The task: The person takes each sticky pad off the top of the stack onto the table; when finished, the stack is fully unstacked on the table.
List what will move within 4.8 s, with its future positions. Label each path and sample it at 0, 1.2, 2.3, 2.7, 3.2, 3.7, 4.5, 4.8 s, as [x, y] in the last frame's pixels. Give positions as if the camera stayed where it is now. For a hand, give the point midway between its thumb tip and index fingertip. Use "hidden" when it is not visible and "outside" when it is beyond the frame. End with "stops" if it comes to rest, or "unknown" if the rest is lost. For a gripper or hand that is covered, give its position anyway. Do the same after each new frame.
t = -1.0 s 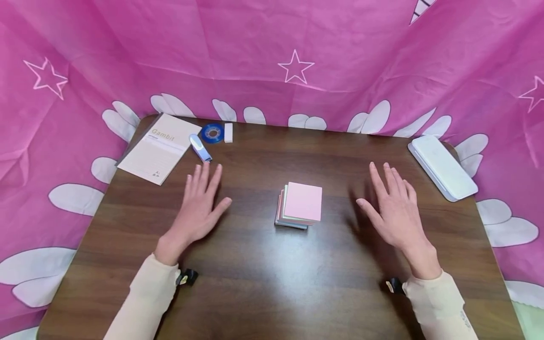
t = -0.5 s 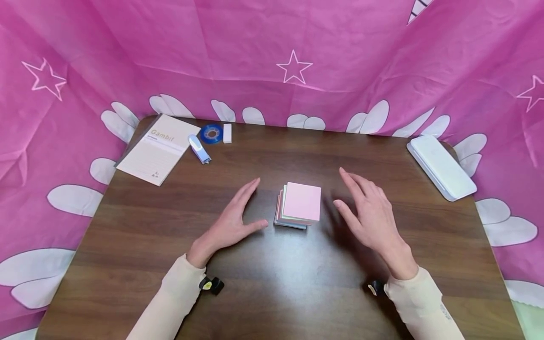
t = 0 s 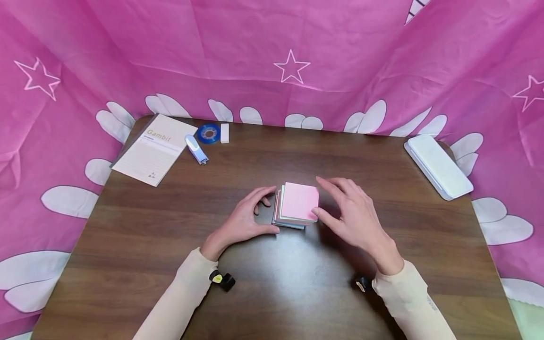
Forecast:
pink sticky pad: [300, 201] [300, 202] [334, 164] [336, 164] [336, 154] stops
right hand: [305, 195] [295, 204] [329, 167] [332, 166] [327, 158] [330, 156] [313, 175] [297, 192]

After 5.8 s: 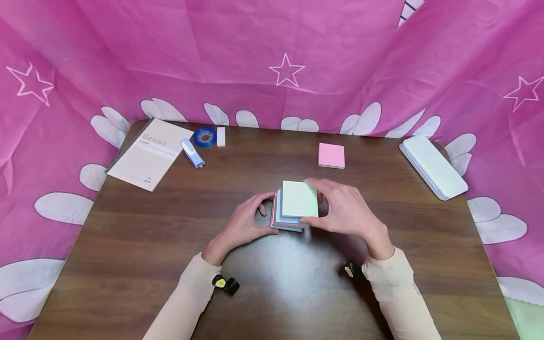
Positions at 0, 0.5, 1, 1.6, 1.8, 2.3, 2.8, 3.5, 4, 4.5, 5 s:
green sticky pad: [300, 198] [336, 177] [359, 177] [360, 164] [360, 160] stops
blue sticky pad: [280, 208] [280, 208] [280, 208] [280, 208] [280, 208] [280, 208] [280, 208] [280, 208] [294, 206] [298, 202] [337, 175]
right hand: [294, 201] [328, 180] [351, 180] [352, 170] [352, 165] [355, 163] [335, 163] [287, 204] [286, 210] [289, 206] [329, 180]

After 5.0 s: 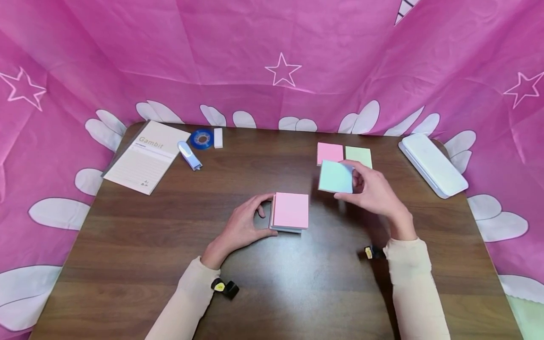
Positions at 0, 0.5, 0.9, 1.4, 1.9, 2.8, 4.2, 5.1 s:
blue sticky pad: [336, 177] [384, 172] [388, 174] [389, 164] stops
pink sticky pad: [292, 210] [292, 210] [292, 210] [292, 210] [292, 210] [292, 210] [309, 199] [330, 185]
right hand: [328, 180] [374, 175] [380, 175] [381, 170] [386, 167] [341, 183] [302, 201] [323, 187]

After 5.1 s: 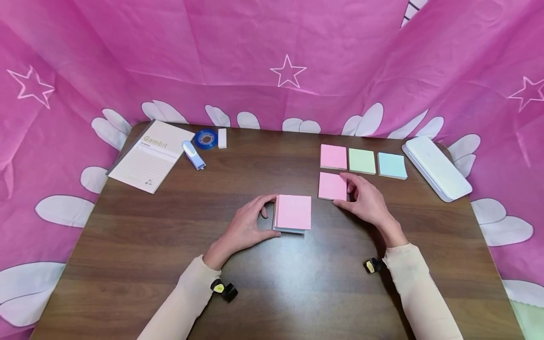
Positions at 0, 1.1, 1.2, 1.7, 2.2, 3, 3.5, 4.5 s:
pink sticky pad: [294, 212] [294, 212] [294, 212] [294, 212] [294, 211] [316, 204] [361, 195] [364, 190]
right hand: [326, 188] [329, 184] [328, 184] [301, 203] [287, 214] [307, 206] [351, 197] [357, 191]

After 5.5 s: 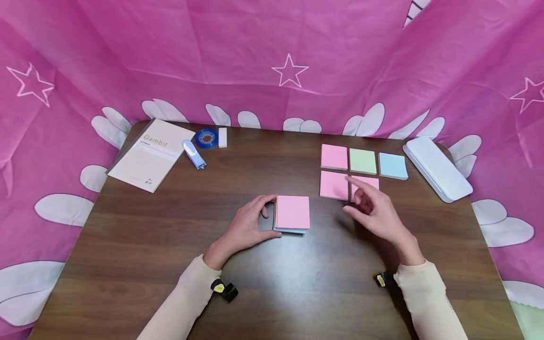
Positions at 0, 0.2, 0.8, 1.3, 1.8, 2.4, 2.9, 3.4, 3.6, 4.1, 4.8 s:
pink sticky pad: [292, 212] [292, 212] [293, 211] [300, 212] [342, 205] [392, 197] [398, 196] stops
right hand: [335, 194] [315, 201] [287, 212] [293, 214] [335, 207] [383, 199] [390, 198] [391, 197] [392, 196] [378, 194] [306, 209]

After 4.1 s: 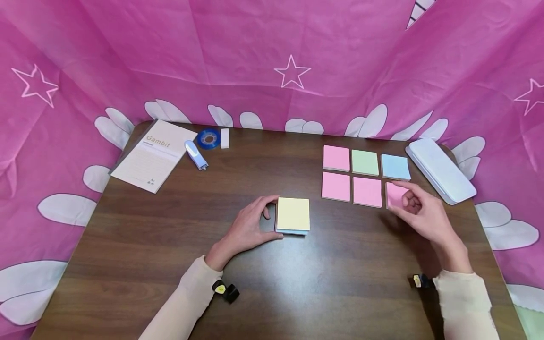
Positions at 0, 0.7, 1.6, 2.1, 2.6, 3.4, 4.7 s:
yellow sticky pad: [293, 213] [293, 213] [297, 216] [327, 215] [340, 221] [338, 219] [345, 210]
right hand: [380, 195] [307, 210] [291, 218] [321, 217] [334, 222] [333, 221] [288, 218]

